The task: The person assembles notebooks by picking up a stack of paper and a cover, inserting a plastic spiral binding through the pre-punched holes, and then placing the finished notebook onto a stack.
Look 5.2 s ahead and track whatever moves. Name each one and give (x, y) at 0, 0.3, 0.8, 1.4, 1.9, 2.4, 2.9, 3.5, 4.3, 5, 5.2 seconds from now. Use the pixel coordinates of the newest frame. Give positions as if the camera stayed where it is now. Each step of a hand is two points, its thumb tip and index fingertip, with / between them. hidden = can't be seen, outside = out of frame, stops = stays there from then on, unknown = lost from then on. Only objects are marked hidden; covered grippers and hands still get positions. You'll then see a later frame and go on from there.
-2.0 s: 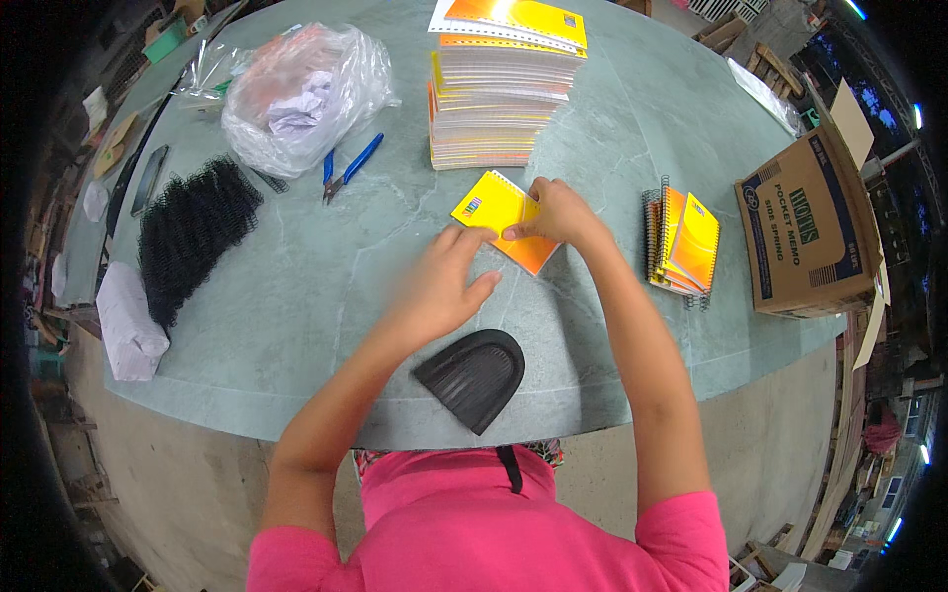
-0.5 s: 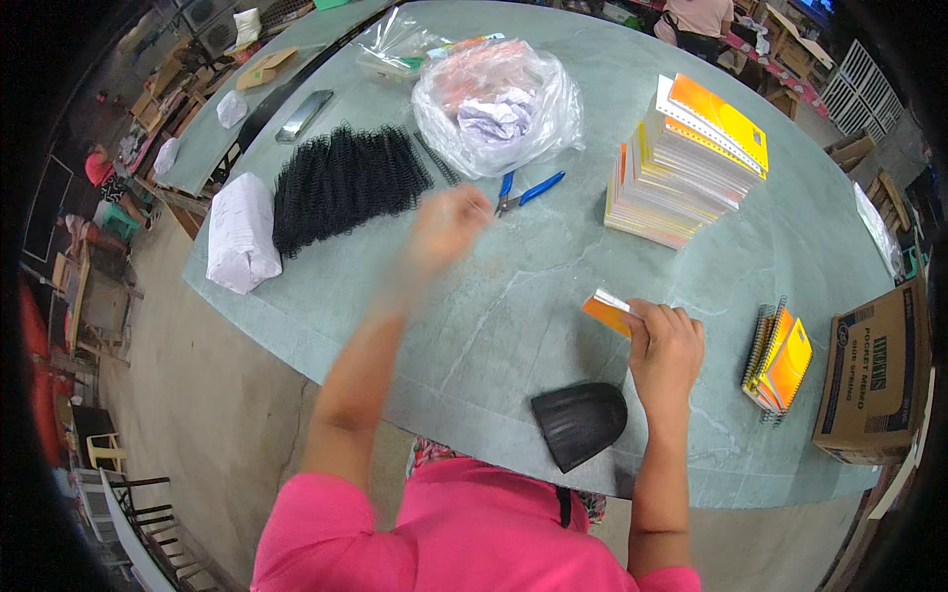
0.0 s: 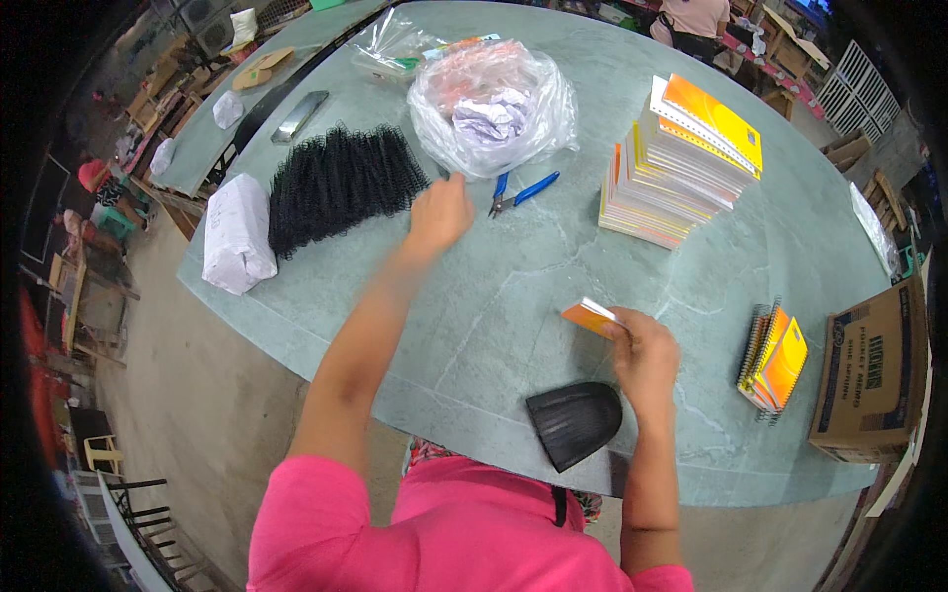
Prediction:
yellow-orange pocket notebook: (598, 320) (593, 328) (614, 323) (620, 327) (615, 326) (616, 327) (628, 334) (630, 329) (628, 309) (619, 317) (613, 317)
black rubber pad: (573, 422) (573, 422) (573, 422) (573, 422) (573, 422) (573, 422) (573, 422) (573, 422) (573, 422) (577, 272) (590, 322)
black spiral coil: (441, 172) (423, 217) (464, 233) (504, 236) (532, 297) (557, 305) (558, 303) (563, 304) (559, 263) (533, 263) (526, 263)
black spiral coil: (444, 173) (429, 212) (478, 267) (473, 275) (444, 234) stops
left hand: (462, 205)/(455, 187) (408, 240)/(398, 235) (482, 220)/(477, 208) (515, 225)/(527, 232) (547, 295)/(556, 291) (580, 318)/(575, 310) (569, 316)/(565, 307) (570, 322)/(572, 301) (585, 401)/(608, 363) (579, 281)/(601, 250) (583, 298)/(608, 277)
right hand: (614, 325)/(614, 313) (612, 328)/(612, 316) (627, 327)/(627, 315) (633, 332)/(628, 317) (624, 330)/(622, 315) (618, 324)/(616, 309) (615, 333)/(610, 314) (592, 318)/(606, 305) (641, 317)/(647, 309) (625, 324)/(626, 313) (619, 323)/(619, 313)

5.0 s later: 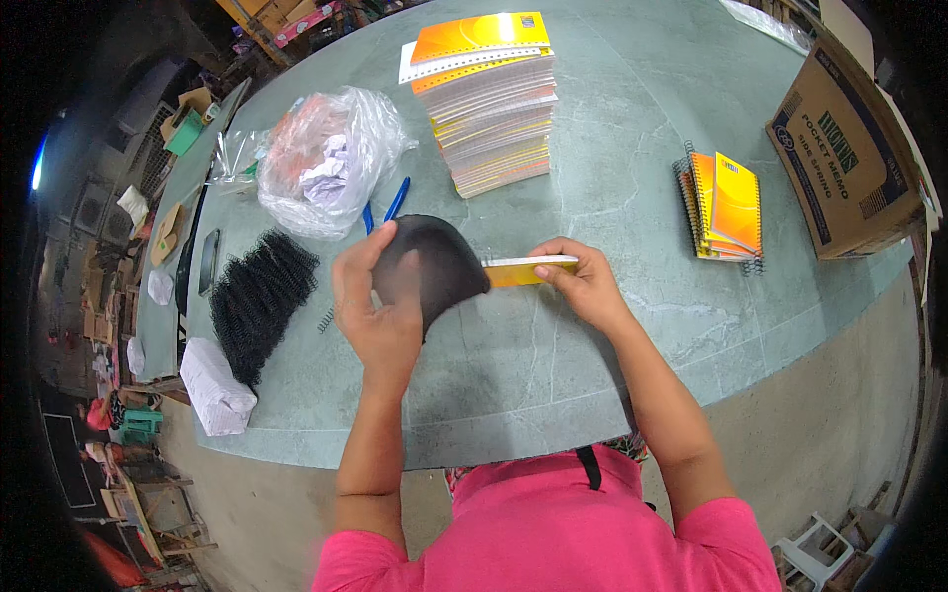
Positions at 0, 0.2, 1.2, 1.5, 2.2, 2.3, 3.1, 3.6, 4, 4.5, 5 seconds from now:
yellow-orange pocket notebook: (526, 271) (519, 275) (512, 275) (499, 277) (511, 278) (508, 278) (507, 245) (735, 173) (700, 222) (730, 431) (739, 432)
black rubber pad: (431, 269) (474, 302) (515, 310) (526, 393) (533, 387) stops
small stack of spiral-bound notebooks: (720, 207) (720, 207) (720, 207) (720, 207) (720, 207) (720, 207) (720, 207) (720, 207) (720, 205) (761, 407) (765, 411)
black spiral coil: (420, 275) (415, 279) (455, 265) (478, 271) (495, 273) (491, 273) (511, 223) (696, 143) (672, 211) hidden hidden
left hand: (444, 273)/(437, 237) (457, 284)/(460, 254) (499, 275)/(504, 254) (538, 361)/(539, 341) (547, 284)/(549, 267) (543, 285)/(548, 268) (484, 268)/(481, 249) (681, 146)/(703, 136) (702, 183)/(670, 170) (751, 414)/(756, 345) (727, 421)/(786, 352)
right hand: (535, 273)/(530, 263) (527, 277)/(523, 267) (525, 288)/(510, 268) (515, 286)/(503, 267) (525, 283)/(516, 273) (531, 284)/(516, 272) (556, 235)/(560, 227) (831, 203)/(803, 187) (721, 222)/(724, 208) (758, 424)/(752, 409) (701, 430)/(765, 412)

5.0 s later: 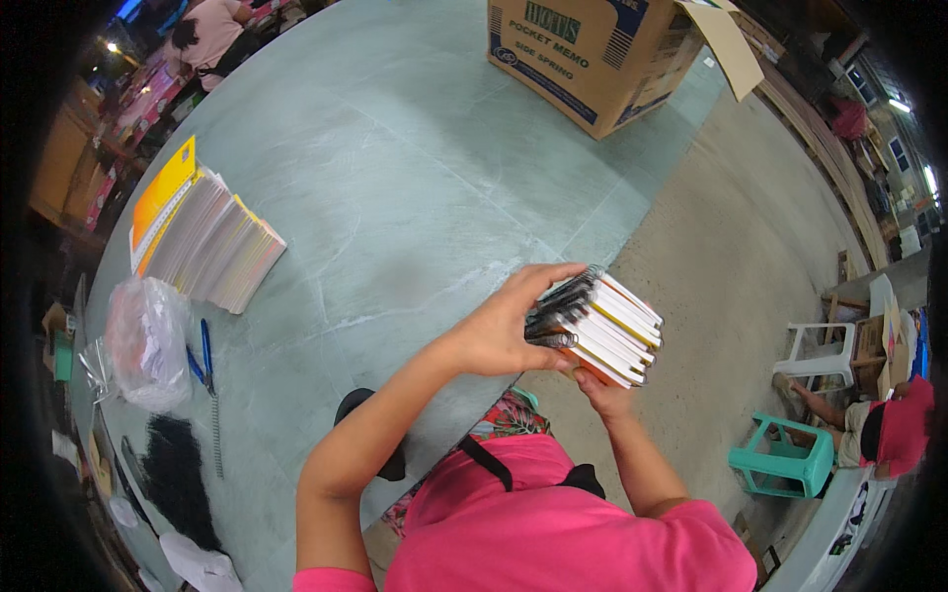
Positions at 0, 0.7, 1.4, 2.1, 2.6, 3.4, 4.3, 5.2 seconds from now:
yellow-orange pocket notebook: (592, 360) (573, 352) (550, 344) (407, 223) (411, 221) (393, 230) (403, 234) (403, 234)
yellow-orange pocket notebook: (163, 192) (163, 192) (163, 192) (163, 192) (163, 192) (163, 192) (163, 192) (185, 186)
small stack of spiral-bound notebooks: (600, 329) (563, 314) (561, 308) (414, 230) (420, 229) (404, 238) (418, 235) (418, 235)
tall stack of unbound notebooks: (204, 234) (204, 234) (204, 234) (204, 234) (204, 234) (204, 234) (204, 234) (227, 228)
left hand: (558, 366)/(578, 264) (601, 445)/(619, 318) (499, 245)/(554, 255) (294, 299)/(308, 288) (260, 372)/(270, 361) (351, 240)/(380, 235) (348, 282)/(334, 258) (265, 305)/(234, 299)
right hand: (562, 376)/(623, 317) (543, 369)/(629, 286) (517, 355)/(596, 283) (408, 204)/(419, 220) (414, 209)/(441, 186) (420, 189)/(418, 181) (410, 160)/(422, 130) (269, 197)/(260, 209)

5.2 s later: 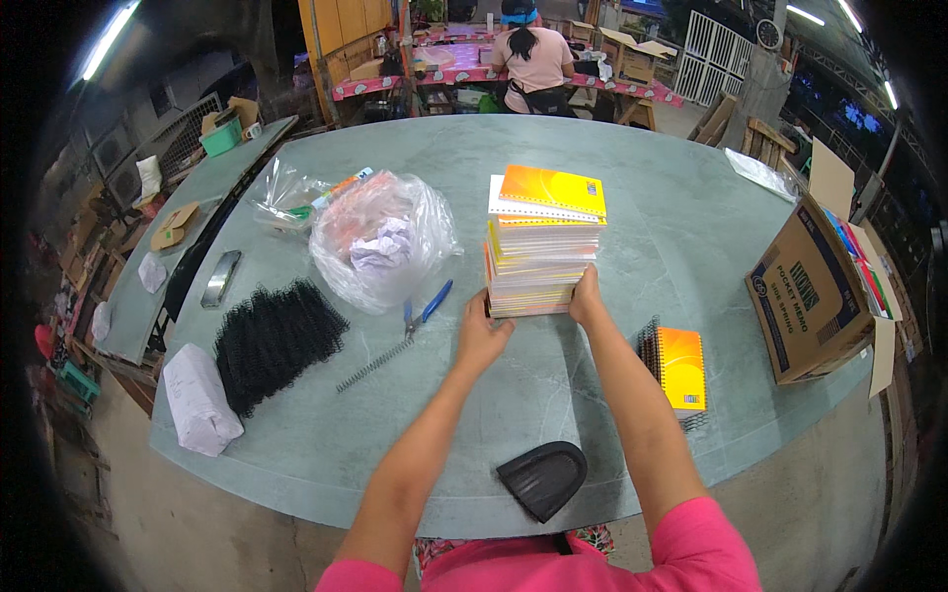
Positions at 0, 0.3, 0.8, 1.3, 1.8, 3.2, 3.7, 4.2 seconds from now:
yellow-orange pocket notebook: (552, 191) (533, 218) (533, 226) (544, 265) (502, 394) (519, 399) stops
tall stack of unbound notebooks: (541, 246) (524, 270) (517, 285) stops
black spiral coil: (375, 366) (375, 366) (375, 366) (375, 366) (375, 366) (395, 423) (435, 428) (458, 411)
left hand: (510, 320)/(487, 290) (498, 346)/(473, 319) (463, 298)/(455, 267) (515, 297)/(521, 257) (481, 401)/(471, 387) (395, 376)/(399, 361) (446, 410)/(454, 405) (465, 407)/(465, 410)
right hand: (576, 255)/(556, 253) (567, 276)/(546, 272) (571, 313)/(554, 306) (589, 354)/(622, 315) (522, 404)/(520, 393) (508, 398)/(500, 390) (500, 407)/(495, 395) (496, 404)/(495, 397)

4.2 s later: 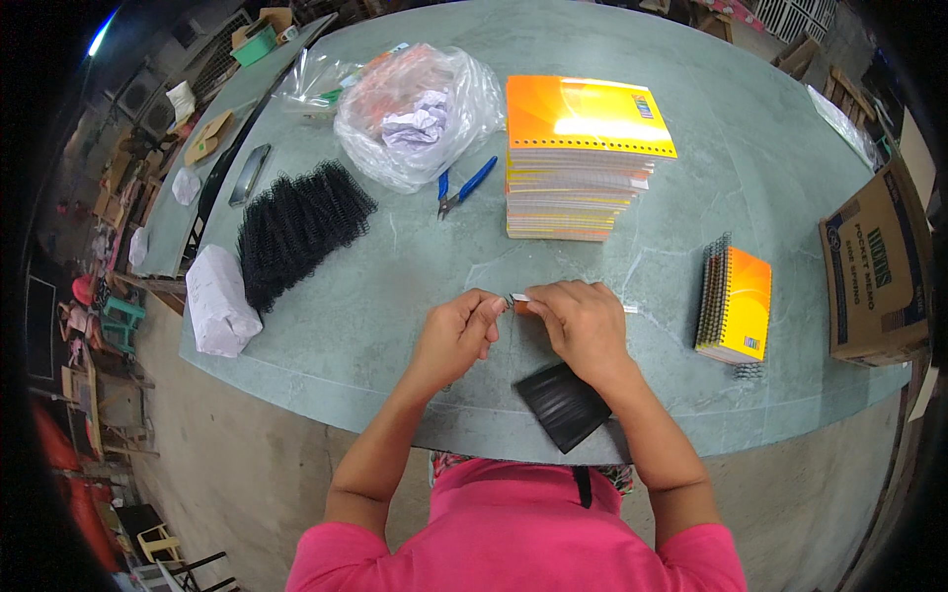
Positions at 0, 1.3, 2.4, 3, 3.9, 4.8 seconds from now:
yellow-orange pocket notebook: (572, 305) (566, 299) (557, 297) (561, 295) (564, 299) (551, 292)
black rubber pad: (563, 404) (580, 403) (495, 273) (546, 329) (551, 407) (551, 407)
black spiral coil: (490, 309) (460, 296) (532, 278) (537, 277) (590, 295) (586, 292)
left hand: (499, 306)/(500, 309) (571, 394)/(582, 358) (490, 278)/(495, 240) (532, 305)/(542, 270) (540, 308)/(548, 284) (578, 311)/(588, 289)
right hand: (536, 306)/(536, 298) (588, 309)/(586, 290) (579, 301)/(573, 290) (573, 311)/(567, 294) stops

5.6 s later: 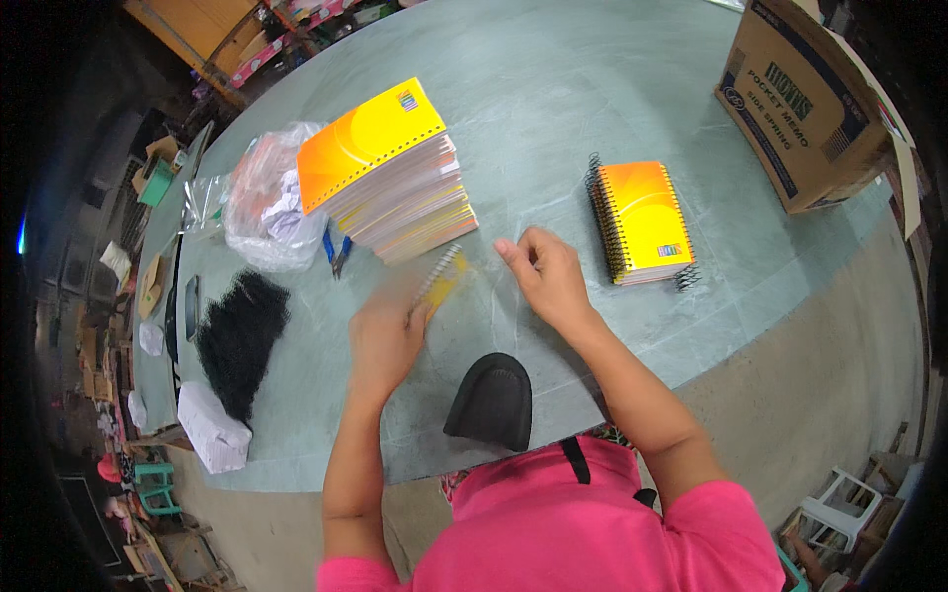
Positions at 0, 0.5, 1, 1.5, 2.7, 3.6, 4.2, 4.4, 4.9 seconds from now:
yellow-orange pocket notebook: (437, 286) (620, 200) (649, 211) stops
yellow-orange pocket notebook: (367, 142) (367, 142) (367, 142) (365, 144) (453, 327) (443, 312) (438, 311) (439, 320) (444, 316)
black spiral coil: (436, 277) (666, 193) (682, 207) hidden hidden hidden hidden hidden hidden
black spiral coil: hidden hidden hidden hidden hidden (320, 344) (302, 323) (315, 344) (370, 364)
left hand: (437, 313)/(430, 286) (460, 320)/(455, 295) (435, 333)/(433, 319) (451, 331)/(449, 322) (298, 285)/(274, 289) (308, 359)/(308, 362) (307, 356)/(298, 362) (259, 359)/(258, 353) (346, 350)/(357, 333)
right hand: (490, 263)/(506, 263) (639, 178)/(643, 158) (677, 194)/(679, 176) (392, 188)/(355, 161) (483, 347)/(456, 337) (467, 312)/(437, 303) (462, 315)/(431, 304) (464, 321)/(430, 309) (451, 323)/(434, 307)

